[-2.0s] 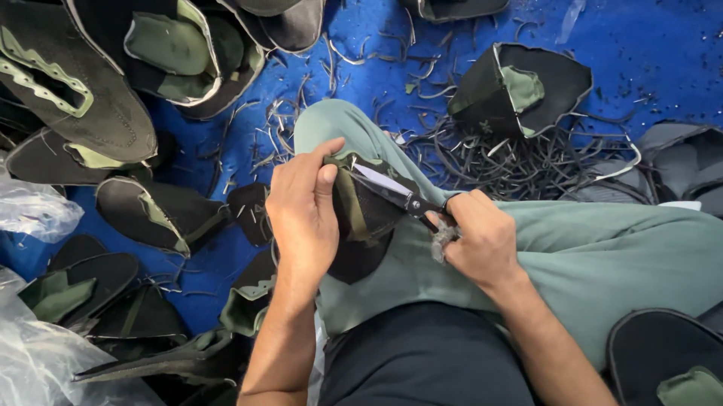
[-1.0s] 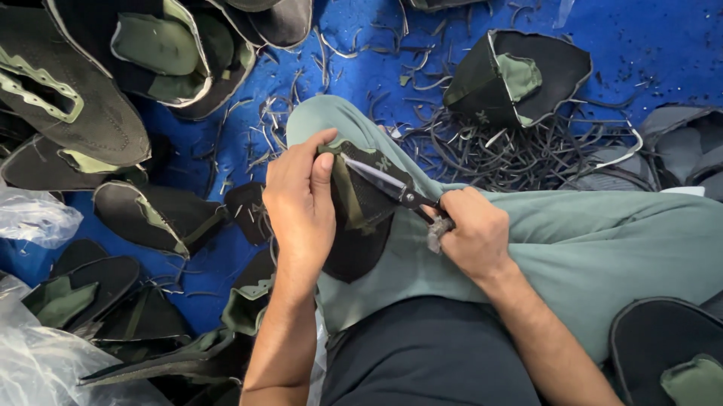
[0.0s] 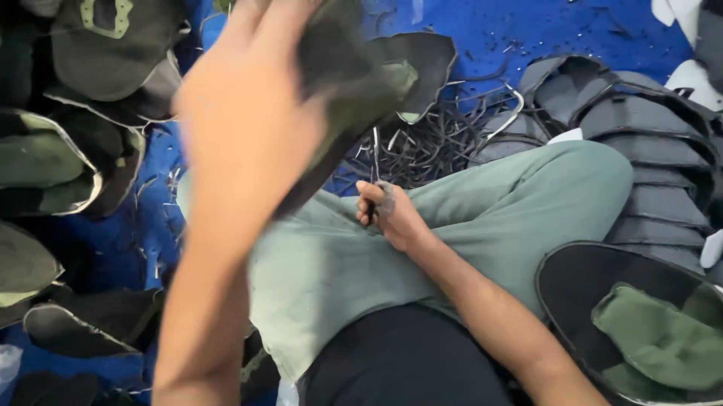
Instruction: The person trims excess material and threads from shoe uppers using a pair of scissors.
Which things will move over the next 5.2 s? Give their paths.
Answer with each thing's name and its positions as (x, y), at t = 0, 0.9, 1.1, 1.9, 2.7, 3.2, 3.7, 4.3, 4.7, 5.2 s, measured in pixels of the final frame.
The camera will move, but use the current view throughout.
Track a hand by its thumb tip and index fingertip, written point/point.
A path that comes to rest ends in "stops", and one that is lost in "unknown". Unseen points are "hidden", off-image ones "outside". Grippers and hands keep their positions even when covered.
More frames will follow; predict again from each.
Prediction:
black-handled scissors: (375, 180) (406, 154) (380, 163) (381, 158) (299, 243) (297, 242) (278, 237) (283, 241) (278, 245) (286, 245)
black and olive shoe upper: (413, 74) (201, 74) (120, 139) (249, 169) (249, 170) (251, 172) (250, 172) (240, 181) (228, 193) (245, 194)
left hand: (299, 119)/(262, 56) (173, 66)/(163, 82) (81, 206)/(93, 215) (268, 249)/(186, 217) (224, 214)/(218, 219) (220, 221)/(212, 225) (212, 218)/(207, 220) (211, 146)/(207, 150) (150, 217)/(117, 201) (246, 126)/(244, 121)
right hand: (362, 182)/(365, 199) (370, 186)/(373, 187) (354, 213)/(362, 197) (338, 201)/(351, 180) (342, 264)/(354, 279) (336, 264)/(349, 284) (319, 258)/(332, 277) (316, 266)/(336, 280) (315, 273)/(329, 282) (317, 272)/(332, 285)

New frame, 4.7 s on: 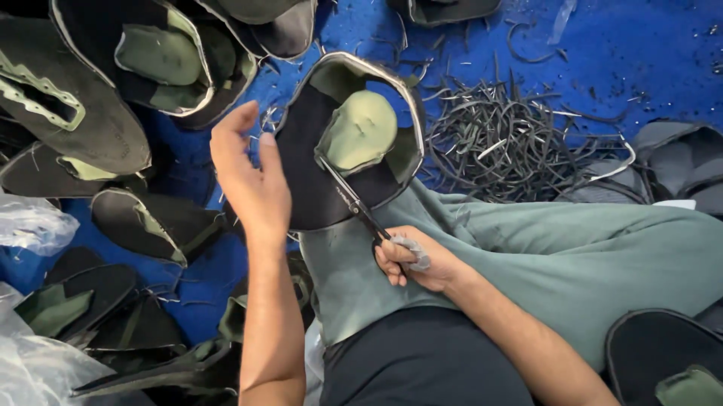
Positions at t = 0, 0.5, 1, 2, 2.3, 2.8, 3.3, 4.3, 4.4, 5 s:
black-handled scissors: (356, 208) (363, 211) (374, 214) (362, 228) (360, 231) (410, 236) (413, 224) (390, 218) stops
black and olive shoe upper: (346, 141) (355, 148) (347, 141) (354, 146) (349, 147) (338, 126) (332, 129) stops
left hand: (269, 136)/(251, 110) (385, 84)/(391, 78) (303, 86)/(303, 86) (230, 122)/(226, 124) (363, 152)/(342, 86) (328, 174)/(304, 174) (326, 184)/(302, 185) (314, 220)/(315, 205) (313, 218)/(304, 199) (307, 174)/(301, 178)
right hand: (385, 246)/(388, 260) (386, 247)/(389, 264) (399, 254)/(401, 274) (381, 279)/(393, 283) (373, 279)/(383, 279) (405, 297)/(430, 275) (405, 277)/(435, 267) (394, 266)/(427, 254) (396, 262)/(428, 253) (394, 258)/(425, 247)

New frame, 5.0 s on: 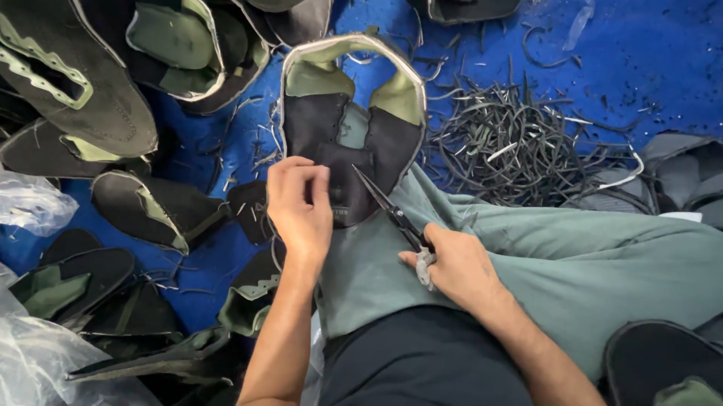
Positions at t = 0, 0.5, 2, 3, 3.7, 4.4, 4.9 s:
black-handled scissors: (399, 217) (401, 214) (402, 212) (389, 217) (454, 204) (466, 226) (482, 220)
black and olive shoe upper: (352, 130) (359, 129) (357, 129) (360, 130) (358, 146) (390, 166) (407, 165)
left hand: (322, 169)/(316, 173) (229, 162)/(227, 147) (328, 193)/(299, 170) (327, 196)/(307, 192) (298, 193)/(293, 178) (359, 253)/(356, 223) (386, 207)/(373, 168)
right hand: (402, 258)/(434, 249) (405, 257)/(437, 248) (407, 263)/(443, 257) (409, 257)/(422, 274) (424, 256)/(444, 242) (451, 236)/(458, 245) (468, 241)/(498, 233)

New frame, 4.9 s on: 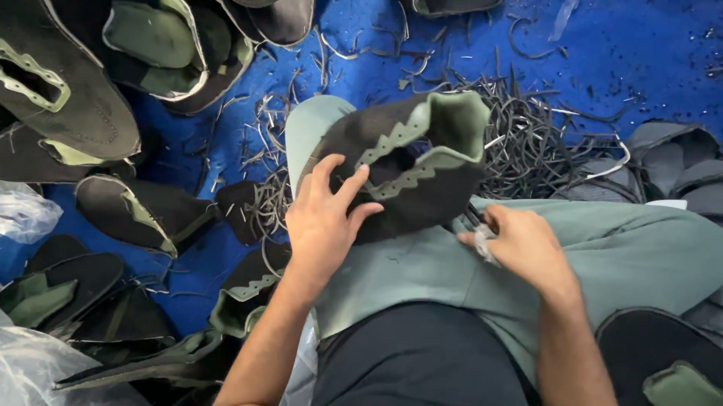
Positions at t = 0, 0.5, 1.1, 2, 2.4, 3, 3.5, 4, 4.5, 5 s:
black-handled scissors: (474, 218) (486, 202) (437, 231) (406, 225) (393, 218) (457, 248) (438, 232) (456, 230) (436, 206) (434, 219)
black and olive shoe upper: (398, 165) (388, 157) (387, 164) (383, 163) (381, 163) (380, 165) (379, 164) (377, 168) stops
left hand: (378, 207)/(364, 168) (350, 178)/(346, 173) (349, 174)/(344, 173) (345, 170)/(338, 170) (341, 172)/(337, 171) (310, 168)/(313, 176) (323, 167)/(322, 172) (323, 172)/(321, 175) (281, 170)/(242, 160) (339, 173)/(310, 145)
right hand: (461, 239)/(491, 230) (485, 238)/(519, 233) (491, 275)/(450, 272) (463, 251)/(432, 276) (420, 250)/(411, 262) (498, 294)/(468, 298) (484, 268)/(462, 280) (498, 278)/(467, 286) (435, 250)/(440, 262) (409, 243)/(446, 236)

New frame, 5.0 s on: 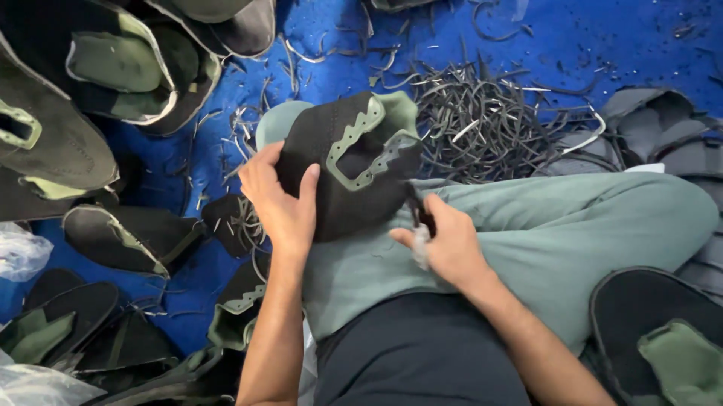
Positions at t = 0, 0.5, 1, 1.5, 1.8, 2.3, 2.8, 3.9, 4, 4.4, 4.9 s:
black-handled scissors: (416, 208) (441, 165) (436, 145) (443, 138) (488, 135) (584, 123) (484, 139) (251, 195) (246, 178) (267, 207) (272, 201)
black and olive shoe upper: (348, 164) (319, 154) (346, 153) (345, 154) (391, 136) hidden hidden hidden hidden hidden hidden
black and olive shoe upper: (131, 238) (131, 238) (131, 238) (131, 238) (131, 238) (136, 235) (334, 167) (125, 88) (144, 94) outside outside
left hand: (315, 171)/(282, 145) (331, 241)/(343, 226) (332, 190)/(298, 147) (330, 207)/(327, 203) (312, 193)/(289, 169) (191, 246)/(167, 249) (439, 206)/(414, 172) (111, 172)/(100, 158) (109, 192)/(109, 180) (23, 225)/(0, 221) (61, 235)/(38, 233)
right hand: (393, 234)/(429, 223) (412, 203)/(414, 202) (394, 183)/(407, 161) (402, 177)/(415, 167) (463, 161)/(471, 163) (535, 139)/(527, 138) (436, 200)/(428, 158) (305, 184)/(269, 252) (273, 187)/(270, 216) (320, 226)/(295, 265) (274, 229)/(295, 241)

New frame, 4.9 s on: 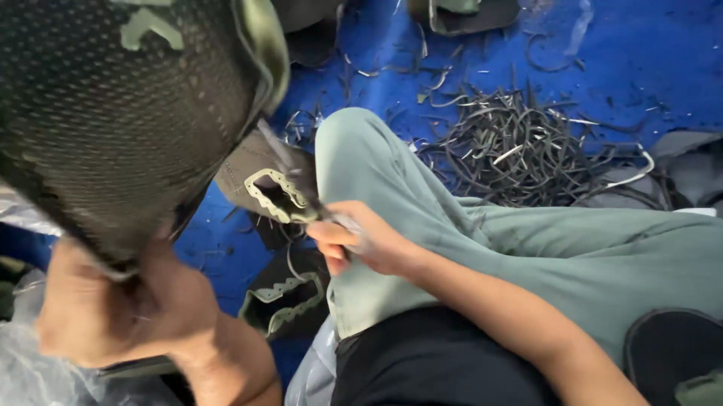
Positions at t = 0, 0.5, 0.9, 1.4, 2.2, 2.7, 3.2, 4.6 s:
black-handled scissors: (314, 203) (483, 162) (482, 190) (410, 249) (390, 226) (393, 222) (385, 218) (449, 221)
black and olive shoe upper: (130, 113) (378, 163) (368, 165) (382, 160) stops
left hand: (154, 209)/(138, 204) (349, 237)/(361, 227) (349, 205)/(350, 176) (325, 178)/(327, 180) (321, 185)/(324, 187) (319, 189)/(322, 193) (319, 190)/(322, 196) (323, 173)/(304, 156)
right hand: (312, 230)/(329, 244) (427, 201)/(440, 189) (443, 215)/(458, 207) (466, 286)/(444, 300) (433, 256)/(424, 276) (422, 265)/(427, 270) (415, 263)/(420, 267) (456, 243)/(456, 273)

